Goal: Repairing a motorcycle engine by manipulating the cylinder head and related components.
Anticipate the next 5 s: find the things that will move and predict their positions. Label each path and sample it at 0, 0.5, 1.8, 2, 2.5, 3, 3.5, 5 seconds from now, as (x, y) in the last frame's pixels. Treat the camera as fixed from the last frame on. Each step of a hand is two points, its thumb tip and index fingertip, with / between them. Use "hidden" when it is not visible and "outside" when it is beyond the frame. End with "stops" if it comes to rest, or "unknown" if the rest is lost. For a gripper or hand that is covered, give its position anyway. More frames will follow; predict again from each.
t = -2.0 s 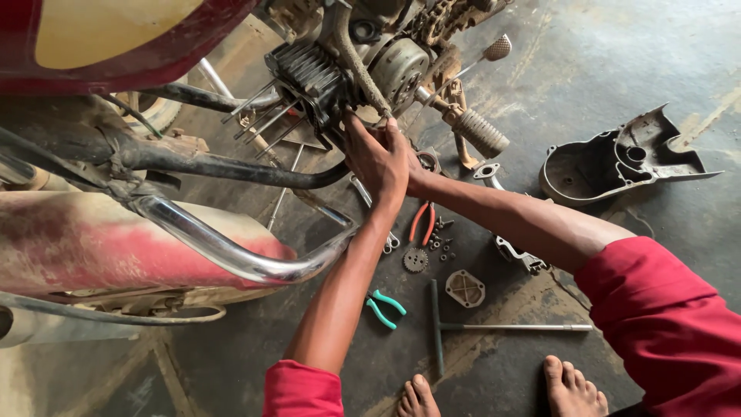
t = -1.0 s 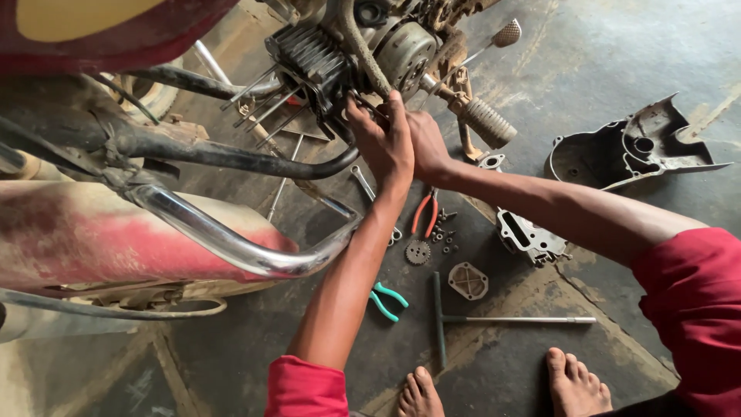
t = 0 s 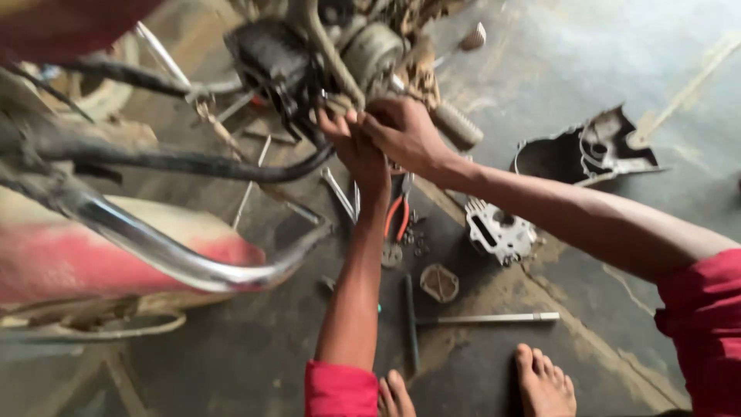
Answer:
small steel spanner: (340, 108) (360, 115) (353, 108) (356, 104) (349, 108) (343, 112) stops
left hand: (348, 115)/(323, 102) (360, 125)/(331, 99) (370, 101)/(376, 110) (383, 90)/(388, 119) (374, 88)/(383, 96) (355, 121)/(336, 103) (354, 116)/(327, 101) (349, 113)/(329, 99)
right hand: (364, 118)/(366, 132) (383, 129)/(388, 121) (377, 119)/(379, 143) (374, 118)/(375, 138) (405, 96)/(398, 114) (375, 149)/(368, 135) (372, 164)/(364, 134) (368, 157)/(375, 141)

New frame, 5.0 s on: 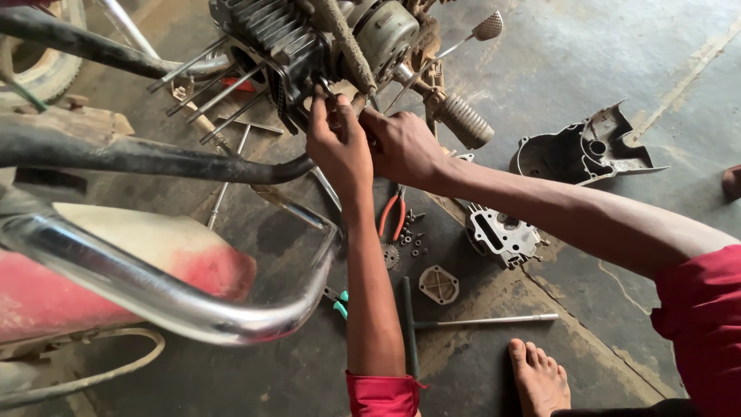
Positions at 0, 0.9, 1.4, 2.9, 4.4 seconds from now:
left hand: (343, 99)/(318, 82) (335, 100)/(321, 85) (338, 98)/(345, 94) (334, 102)/(315, 85) (307, 72)/(315, 83)
right hand: (363, 148)/(371, 131) (348, 59)/(353, 61) (365, 144)/(357, 107) (358, 125)/(347, 92) (472, 280)/(462, 270)

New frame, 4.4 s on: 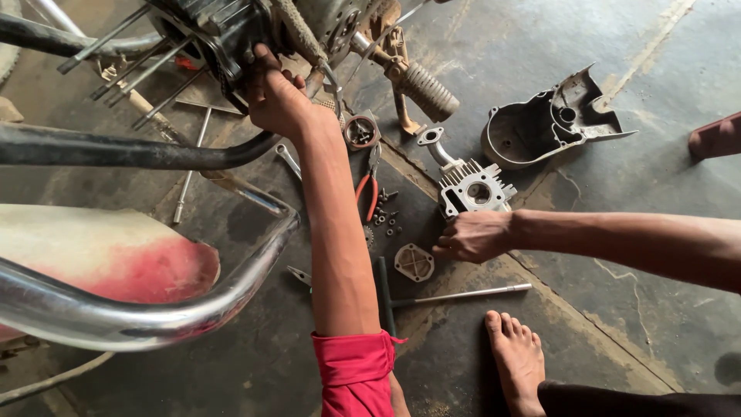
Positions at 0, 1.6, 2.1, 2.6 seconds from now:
left hand: (258, 44)/(268, 57) (266, 60)/(264, 61) (266, 53)/(282, 76) (262, 59)/(271, 59)
right hand: (448, 256)/(438, 247) (521, 400)/(503, 380) (537, 300)/(516, 288) (491, 259)/(468, 250)

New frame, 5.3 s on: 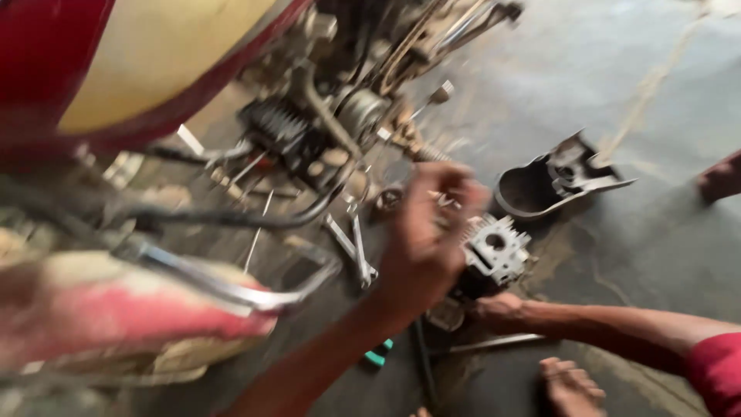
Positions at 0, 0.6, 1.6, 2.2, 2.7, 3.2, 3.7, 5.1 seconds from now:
left hand: (469, 204)/(461, 182) (327, 161)/(326, 161) (319, 151)/(318, 158) (314, 146)/(315, 153) (319, 156)/(323, 159) (325, 158)/(327, 158) (307, 154)/(310, 158) (326, 153)/(336, 160)
right hand: (476, 299)/(473, 304) (426, 193)/(417, 186) (462, 144)/(466, 149) (456, 148)/(461, 149) (452, 151)/(456, 152) (452, 144)/(455, 145) (421, 147)/(425, 146) (475, 148)/(476, 151)

